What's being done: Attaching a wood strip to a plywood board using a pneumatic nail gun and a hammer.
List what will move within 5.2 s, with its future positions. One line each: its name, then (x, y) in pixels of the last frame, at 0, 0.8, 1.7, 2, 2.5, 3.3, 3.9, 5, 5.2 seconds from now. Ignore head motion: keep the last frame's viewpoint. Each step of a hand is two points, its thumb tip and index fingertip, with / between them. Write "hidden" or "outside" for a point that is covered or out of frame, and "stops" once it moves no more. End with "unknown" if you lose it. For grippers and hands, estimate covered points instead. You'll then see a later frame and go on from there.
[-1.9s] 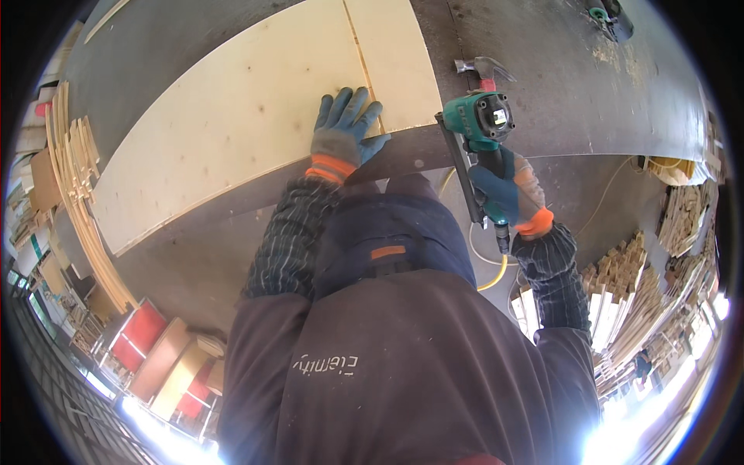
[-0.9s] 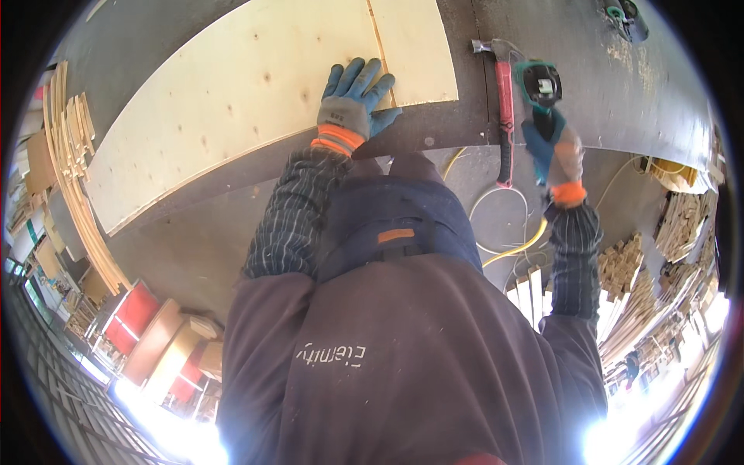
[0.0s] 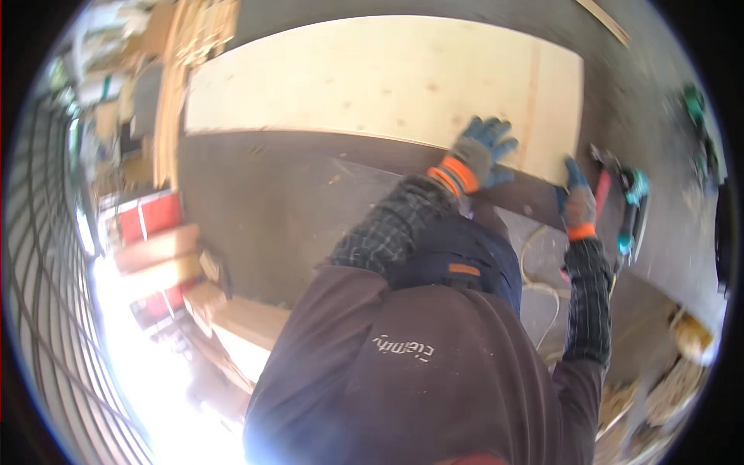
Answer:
red-handled claw hammer: (602, 188) (580, 225) (209, 163) (194, 157) (175, 152) stops
long curved wood strip: hidden (272, 101) (272, 101) (272, 101) (303, 118) (302, 121) (303, 122) hidden hidden
left hand: (507, 175)/(510, 141) (319, 172)/(313, 167) (209, 180)/(207, 178) (202, 162)/(202, 161) (199, 121)/(201, 121) (208, 115)/(211, 113) (210, 114)/(213, 112) (210, 115)/(213, 113) (205, 118)/(207, 119)
right hand: (561, 186)/(568, 159) (594, 200)/(602, 202) (255, 139)/(259, 129) (236, 140)/(240, 135) (217, 151)/(223, 142) (207, 149)/(213, 145) (204, 146)/(209, 143) (204, 149)/(208, 145) (201, 157)/(206, 153)

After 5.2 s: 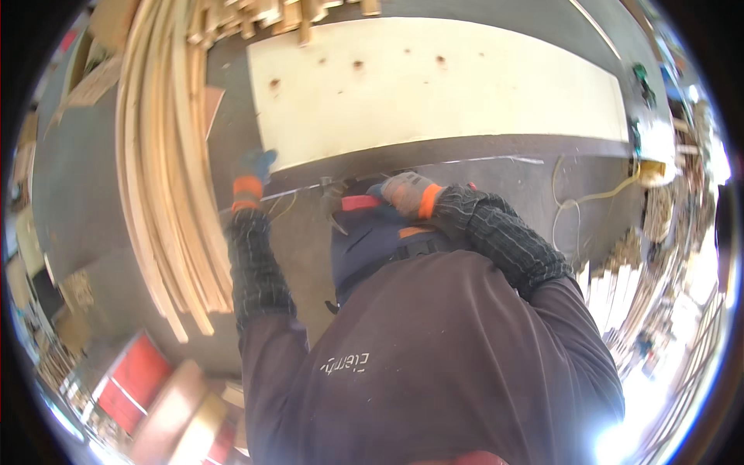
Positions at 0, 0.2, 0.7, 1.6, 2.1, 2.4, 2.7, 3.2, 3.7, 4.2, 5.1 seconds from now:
red-handled claw hammer: (364, 201) (416, 196) (525, 201) (559, 249) (609, 192) (612, 123) (590, 63) stops
long curved wood strip: hidden hidden hidden hidden hidden hidden hidden (470, 112) (458, 100) (443, 85) (477, 110)
left hand: (273, 153)/(271, 156) (273, 151)/(251, 147) (472, 135)/(471, 115) (514, 132)/(516, 117) (532, 136)/(536, 126) (536, 140)/(535, 134) (543, 155)/(533, 154) (548, 135)/(535, 138) (543, 120)/(532, 126) (531, 119)/(525, 120) (552, 127)/(539, 129)
right hand: (380, 210)/(378, 200) (426, 211)/(422, 196) (520, 217)/(518, 204) (557, 254)/(552, 254) (609, 198)/(607, 196) (611, 132)/(609, 128) (587, 70)/(585, 67) (558, 56)/(556, 38) (540, 50)/(536, 32) (524, 29)/(522, 24) (536, 39)/(531, 33)

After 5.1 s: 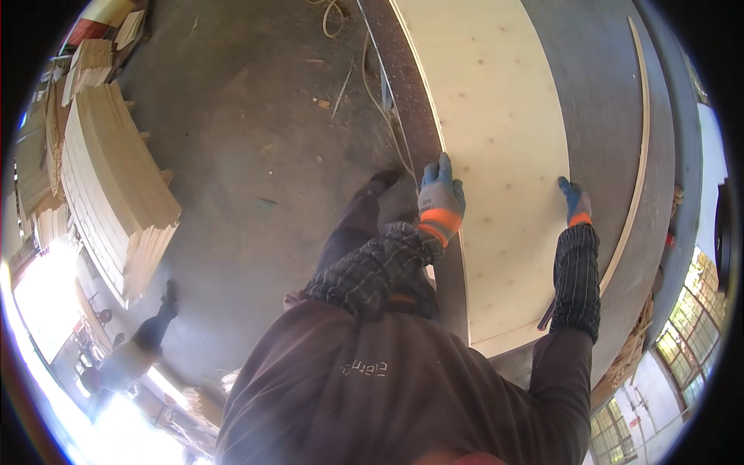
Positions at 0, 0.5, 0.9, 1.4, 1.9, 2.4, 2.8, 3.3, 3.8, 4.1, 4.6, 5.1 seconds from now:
teal pneumatic nail gun with yellow hose: (485, 388) (485, 388) (485, 388) (489, 379) (477, 378) (488, 389) (483, 321) (403, 190) (409, 187) (437, 207) (464, 195) (466, 237)
long curved wood strip: (442, 137) (440, 143) (435, 154) hidden hidden hidden hidden hidden hidden hidden hidden hidden
left hand: (454, 183)/(443, 155) (451, 182)/(442, 155) (443, 174)/(437, 149) (441, 164)/(436, 145) (441, 115)/(423, 101) (439, 116)/(413, 91) (434, 118)/(414, 110) (443, 124)/(423, 120) (442, 126)/(426, 120) stops
right hand: (560, 179)/(563, 182) (577, 185)/(577, 187) (557, 317)/(569, 320) (492, 366)/(503, 374) (470, 372)/(476, 371) (483, 378)/(485, 376) (462, 325)/(470, 313) (387, 205)/(388, 207) (394, 200)/(400, 193) (415, 213)/(421, 207) (445, 201)/(442, 194) (448, 244)/(448, 237)

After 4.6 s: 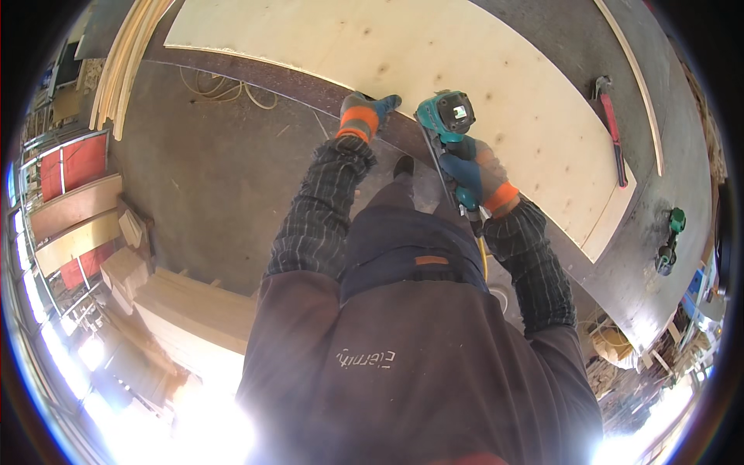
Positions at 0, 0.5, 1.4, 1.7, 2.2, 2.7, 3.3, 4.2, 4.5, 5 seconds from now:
teal pneumatic nail gun with yellow hose: (451, 142) (487, 170) (548, 235) (556, 248) (571, 267) (576, 279) (587, 292) (297, 136) (243, 75) (243, 72)
left hand: (398, 100)/(383, 105) (398, 99)/(383, 102) (380, 96)/(367, 105) (378, 94)/(364, 103) (370, 91)/(359, 102) (335, 103)/(345, 99) (387, 95)/(381, 103) (187, 131)/(182, 125) (159, 103)/(155, 93) (165, 56)/(168, 40)
right hand: (444, 159)/(440, 154) (480, 188)/(478, 180) (544, 245)/(541, 243) (552, 260)/(551, 250) (570, 277)/(570, 265) (575, 287)/(575, 282) (579, 290)/(581, 273) (363, 147)/(367, 144) (287, 94)/(291, 91) (251, 94)/(255, 93)

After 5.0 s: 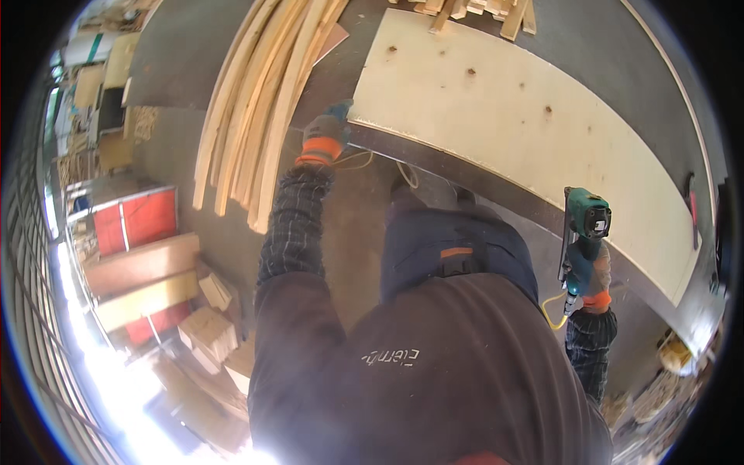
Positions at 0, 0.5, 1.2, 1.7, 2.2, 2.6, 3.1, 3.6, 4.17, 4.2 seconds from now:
teal pneumatic nail gun with yellow hose: (585, 236) (519, 265) (498, 241) (422, 150) (411, 145) (435, 156) (482, 182) (524, 210) (557, 232) (559, 235)
left hand: (348, 128)/(349, 104) (363, 127)/(369, 102) (385, 127)/(388, 110) (383, 126)/(385, 113) (386, 128)/(387, 118) (385, 127)/(385, 117) (382, 128)/(383, 115) (377, 124)/(379, 115) stops
right hand: (572, 248)/(576, 247) (498, 276)/(497, 279) (479, 255)/(480, 254) (411, 166)/(413, 162) (400, 158)/(400, 159) (422, 168)/(424, 164) (468, 191)/(470, 187) (513, 218)/(511, 211) (546, 238)/(544, 235) (548, 239)/(547, 236)

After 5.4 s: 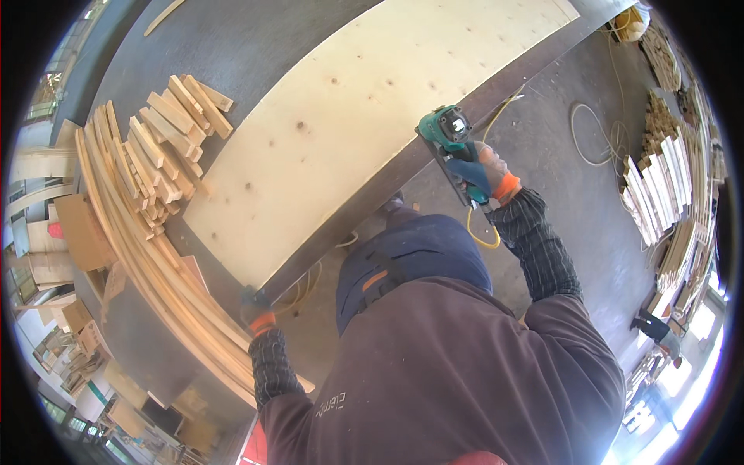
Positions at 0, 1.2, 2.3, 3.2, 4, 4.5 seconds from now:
teal pneumatic nail gun with yellow hose: (453, 149) (501, 109) (522, 211) (520, 218) (502, 196) (479, 168)
large plywood board: (355, 110) (355, 110) (379, 105) (379, 99) (379, 99) (379, 107)
short wood strip: hidden hidden hidden (195, 153) (244, 235) (244, 241)
left hand: (257, 290)/(251, 287) (257, 305)/(245, 290) (263, 251)/(262, 259) (221, 172)/(217, 176) (274, 257)/(270, 254) (269, 266)/(268, 251)
right hand: (450, 165)/(449, 162) (498, 118)/(492, 114) (515, 209)/(518, 213) (511, 229)/(510, 229) (494, 204)/(495, 204) (470, 185)/(470, 173)

